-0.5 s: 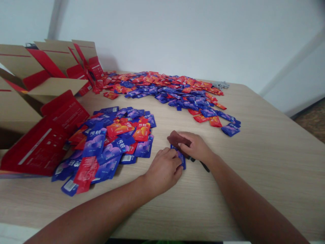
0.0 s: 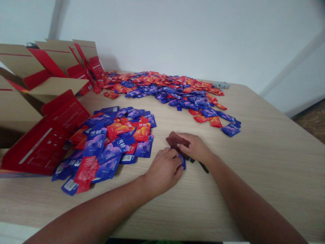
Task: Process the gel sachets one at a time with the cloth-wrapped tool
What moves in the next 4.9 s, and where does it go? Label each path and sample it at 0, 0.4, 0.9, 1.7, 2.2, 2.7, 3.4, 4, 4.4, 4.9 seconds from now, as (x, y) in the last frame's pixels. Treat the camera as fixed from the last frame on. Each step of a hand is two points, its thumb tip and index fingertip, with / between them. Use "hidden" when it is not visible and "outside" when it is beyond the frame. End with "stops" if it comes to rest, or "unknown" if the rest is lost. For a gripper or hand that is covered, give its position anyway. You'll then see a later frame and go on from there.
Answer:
brown cloth-wrapped tool: (182, 144) (182, 146) (183, 142) (183, 143) (184, 140) (182, 144) (182, 144) (182, 144) (186, 138) (189, 136)
left hand: (182, 168)/(181, 169) (182, 168)/(180, 168) (183, 169)/(180, 167) (182, 169)/(180, 166) (182, 169)/(180, 166) (183, 169)/(180, 166) (183, 170)/(180, 166) (182, 170)/(180, 167) (174, 162)/(184, 163) (179, 162)/(181, 156)
right hand: (180, 146)/(172, 135) (181, 149)/(172, 139) (182, 144)/(173, 134) (182, 146)/(173, 135) (182, 141)/(177, 132) (181, 147)/(172, 135) (180, 147)/(172, 135) (181, 147)/(173, 135) (185, 138)/(182, 129) (188, 132)/(188, 126)

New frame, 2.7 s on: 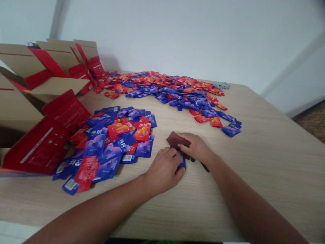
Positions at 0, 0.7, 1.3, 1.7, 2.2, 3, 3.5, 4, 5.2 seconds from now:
brown cloth-wrapped tool: (183, 144) (182, 144) (183, 144) (187, 138) (190, 136) (183, 141) (183, 142) (184, 139) (185, 139)
purple gel sachet: (181, 157) (181, 159) (182, 159) (181, 154) (184, 155) (177, 151) (180, 155) (179, 151) (179, 151)
left hand: (183, 169)/(181, 166) (184, 170)/(181, 166) (182, 170)/(181, 167) (174, 162)/(184, 163) (180, 162)/(181, 156) (178, 158)/(174, 158) (179, 161)/(181, 158) stops
right hand: (181, 147)/(173, 135) (180, 147)/(173, 135) (181, 147)/(174, 136) (185, 138)/(183, 129) (188, 132)/(188, 126) (181, 142)/(177, 131) (180, 145)/(175, 133) (182, 141)/(178, 132) (183, 139)/(181, 130)

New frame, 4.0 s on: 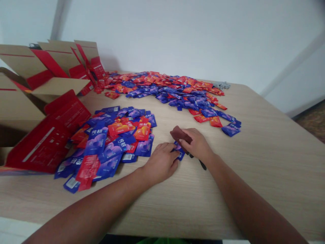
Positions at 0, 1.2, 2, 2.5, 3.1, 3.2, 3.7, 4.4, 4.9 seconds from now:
right hand: (181, 141)/(177, 132) (183, 139)/(180, 129) (181, 142)/(177, 132) (180, 143)/(176, 134) (181, 141)/(179, 131) (180, 142)/(177, 132) (183, 139)/(180, 130) (182, 141)/(178, 131) (185, 137)/(183, 128)

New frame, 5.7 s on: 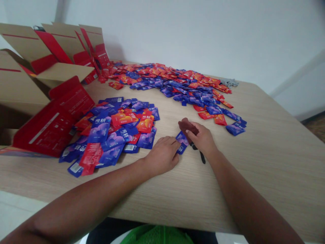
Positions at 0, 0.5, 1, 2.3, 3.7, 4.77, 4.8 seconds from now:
brown cloth-wrapped tool: (190, 132) (192, 131) (192, 131) (190, 134) (193, 131) (183, 139) (183, 139)
purple gel sachet: (181, 143) (181, 143) (181, 142) (176, 138) (182, 149) (180, 153) (180, 153)
left hand: (176, 155)/(182, 147) (181, 157)/(183, 144) (180, 152)/(178, 151) (170, 132)/(169, 131) (184, 164)/(186, 153) (181, 157)/(181, 156) (181, 157)/(181, 155)
right hand: (188, 132)/(188, 123) (190, 131)/(190, 122) (190, 130)/(190, 123) (187, 132)/(186, 127) (191, 126)/(190, 124) (181, 141)/(176, 131) (181, 143)/(175, 132)

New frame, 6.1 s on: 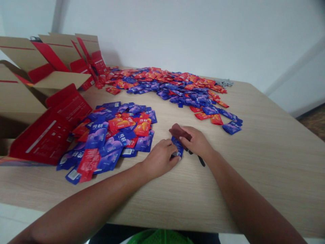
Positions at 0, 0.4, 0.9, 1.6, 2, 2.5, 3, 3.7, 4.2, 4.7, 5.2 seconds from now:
brown cloth-wrapped tool: (183, 136) (181, 138) (181, 141) (180, 141) (186, 134) (188, 132) (191, 131) (183, 135) (182, 138) (183, 137) (185, 134)
purple gel sachet: (177, 147) (178, 151) (177, 154) (177, 153) (178, 146) (180, 150) (180, 150) (177, 146) (175, 147) (176, 146) (176, 144)
left hand: (179, 158)/(178, 155) (179, 158)/(178, 155) (180, 158)/(178, 156) (180, 158)/(179, 156) (179, 158)/(177, 157) (173, 161)/(180, 162) (177, 158)/(182, 151) (178, 155)/(172, 150) (176, 153)/(175, 147) (176, 155)/(176, 153) (177, 154)/(175, 153)
right hand: (182, 138)/(176, 128) (181, 141)/(172, 131) (180, 145)/(170, 134) (180, 145)/(170, 134) (185, 134)/(182, 125) (187, 132)/(186, 124) (190, 128)/(189, 121) (181, 137)/(178, 127) (179, 141)/(174, 129) (181, 139)/(176, 129) (183, 135)/(180, 127)

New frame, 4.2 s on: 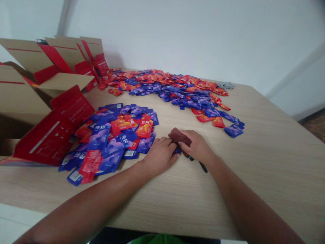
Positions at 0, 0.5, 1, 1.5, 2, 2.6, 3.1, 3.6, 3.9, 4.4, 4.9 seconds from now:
brown cloth-wrapped tool: (183, 140) (185, 139) (186, 136) (183, 140) (182, 142) (183, 140) (185, 137) (186, 136) (187, 136) (188, 135) (191, 133)
purple gel sachet: (177, 150) (178, 149) (178, 147) (178, 149) (178, 152) (179, 151) (178, 147) (179, 147) (178, 146) (179, 145) (180, 144)
right hand: (181, 143)/(176, 131) (183, 141)/(178, 131) (185, 137)/(182, 129) (182, 141)/(178, 132) (180, 146)/(175, 133) (180, 143)/(176, 132) (183, 139)/(179, 129) (184, 138)/(180, 128) (185, 137)/(181, 127) (186, 136)/(183, 127) (190, 134)/(187, 126)

